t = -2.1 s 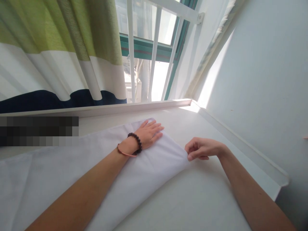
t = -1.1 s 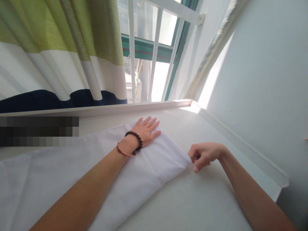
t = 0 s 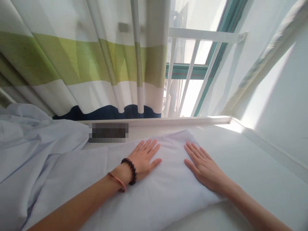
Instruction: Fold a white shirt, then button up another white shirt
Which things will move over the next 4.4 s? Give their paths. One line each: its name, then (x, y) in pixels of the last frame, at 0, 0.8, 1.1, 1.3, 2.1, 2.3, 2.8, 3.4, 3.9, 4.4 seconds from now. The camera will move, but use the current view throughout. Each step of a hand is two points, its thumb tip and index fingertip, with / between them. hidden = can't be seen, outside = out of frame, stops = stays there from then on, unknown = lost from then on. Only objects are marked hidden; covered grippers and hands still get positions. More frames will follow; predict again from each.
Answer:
folded white shirt: (144, 181) (164, 171) (161, 172) (163, 173) (162, 188) (162, 183) (167, 183) (160, 187) (174, 178) (186, 166)
left hand: (161, 160)/(160, 147) (163, 148)/(163, 138) (141, 148)/(142, 138) (139, 150)/(139, 138) (103, 154)/(98, 155) (106, 149)/(104, 152) (150, 155)/(151, 147) (123, 162)/(126, 146) (123, 182)/(131, 161) (111, 170)/(112, 167)
right hand: (184, 162)/(183, 147) (175, 140)/(177, 132) (192, 136)/(194, 131) (198, 136)/(199, 131) (212, 140)/(214, 140) (209, 137)/(210, 137) (172, 139)/(171, 134) (192, 136)/(193, 131) (201, 132)/(204, 127) (182, 137)/(187, 131)

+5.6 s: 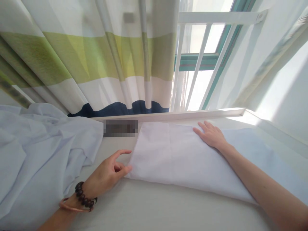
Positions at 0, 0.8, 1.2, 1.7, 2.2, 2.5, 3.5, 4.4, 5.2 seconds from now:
folded white shirt: (200, 157) (197, 162) (196, 162) (196, 164) (198, 162) (198, 163) (183, 170) (169, 169) (160, 168)
left hand: (134, 166)/(130, 154) (136, 174)/(140, 163) (132, 172)/(139, 166) (129, 179)/(136, 171) (128, 171)/(126, 160) (169, 146)/(167, 140) (152, 143)/(149, 133) (165, 131)/(161, 136) (169, 134)/(169, 134)
right hand: (195, 128)/(198, 124) (149, 131)/(148, 130) (145, 129)/(145, 130) (149, 130)/(150, 124) (180, 130)/(182, 124) (180, 131)/(184, 124) (210, 127)/(212, 124) (188, 127)/(188, 123) (193, 124)/(190, 127)

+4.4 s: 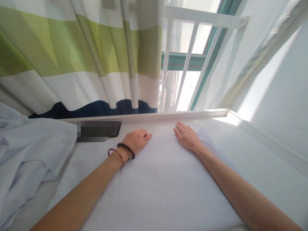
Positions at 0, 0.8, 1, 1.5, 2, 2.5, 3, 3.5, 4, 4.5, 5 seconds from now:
folded white shirt: (154, 176) (143, 177) (143, 177) (149, 177) (151, 180) (158, 179) (156, 181) (157, 179) (155, 174) (157, 177) (161, 174)
left hand: (151, 134)/(146, 139) (154, 137)/(155, 138) (155, 143)/(157, 137) (138, 152)/(140, 138) (134, 168)/(121, 150) (112, 161)/(103, 144) (139, 198)/(140, 167) (120, 178)/(121, 158) (147, 148)/(145, 136) (115, 158)/(114, 143) (117, 156)/(116, 142)
right hand: (175, 129)/(175, 125) (180, 127)/(177, 130) (170, 127)/(171, 130) (190, 124)/(190, 129) (174, 134)/(174, 128) (199, 132)/(199, 126) (170, 152)/(171, 137) (186, 145)/(186, 135) (178, 136)/(179, 128) (206, 133)/(206, 127) (190, 138)/(194, 130)

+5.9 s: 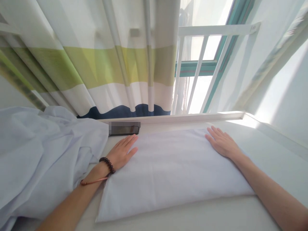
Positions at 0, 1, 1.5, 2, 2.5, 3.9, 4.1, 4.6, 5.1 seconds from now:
folded white shirt: (172, 167) (176, 164) (176, 162) (178, 164) (182, 164) (158, 171) (156, 177) (152, 178) (172, 163)
left hand: (137, 148)/(137, 138) (185, 164)/(182, 147) unknown
right hand: (207, 135)/(208, 129) (249, 141)/(256, 150) (243, 142)/(238, 142) (256, 142)/(243, 137) (251, 148)/(243, 142) (144, 203)/(137, 186) (144, 209)/(134, 193) (201, 201)/(180, 183) (216, 173)/(198, 158)

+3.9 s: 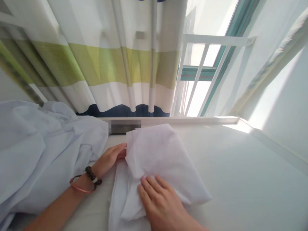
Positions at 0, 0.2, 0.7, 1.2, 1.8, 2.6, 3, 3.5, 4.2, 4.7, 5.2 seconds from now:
folded white shirt: (159, 170) (157, 176) (153, 177) (171, 162) (168, 161) (170, 163) (168, 165) (168, 165) (170, 166) (169, 165) (177, 156)
left hand: (128, 142)/(136, 147) (134, 146)/(133, 142) (136, 148)/(134, 135) (151, 143)/(143, 129) (146, 138)/(141, 134) (147, 135)/(141, 132) (149, 143)/(144, 136) (143, 145)/(143, 136) (141, 149)/(146, 138) (135, 164)/(149, 148) (151, 163)/(158, 149)
right hand: (146, 199)/(139, 183) (146, 206)/(136, 190) (200, 199)/(181, 181) (213, 174)/(197, 159) (207, 169)/(193, 149) (210, 162)/(197, 152) (196, 177)/(182, 168) (176, 199)/(158, 193) (189, 205)/(168, 189) (207, 171)/(191, 156) (206, 139)/(205, 131)

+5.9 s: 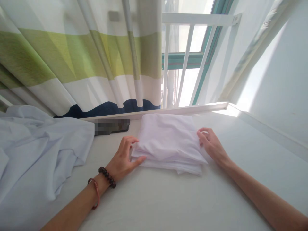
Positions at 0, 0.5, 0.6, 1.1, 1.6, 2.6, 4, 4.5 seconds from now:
left hand: (143, 155)/(138, 142) (140, 149)/(143, 146) (140, 147)/(142, 145) (148, 149)/(149, 145) (141, 140)/(141, 140) (152, 148)/(153, 148) (160, 140)/(157, 129) (149, 125)/(143, 119)
right hand: (197, 133)/(197, 133) (191, 156)/(190, 156) (193, 152)/(193, 153) (193, 146)/(193, 151) (197, 144)/(195, 148) (195, 148)/(194, 152) (181, 149)/(181, 136) (186, 122)/(190, 122)

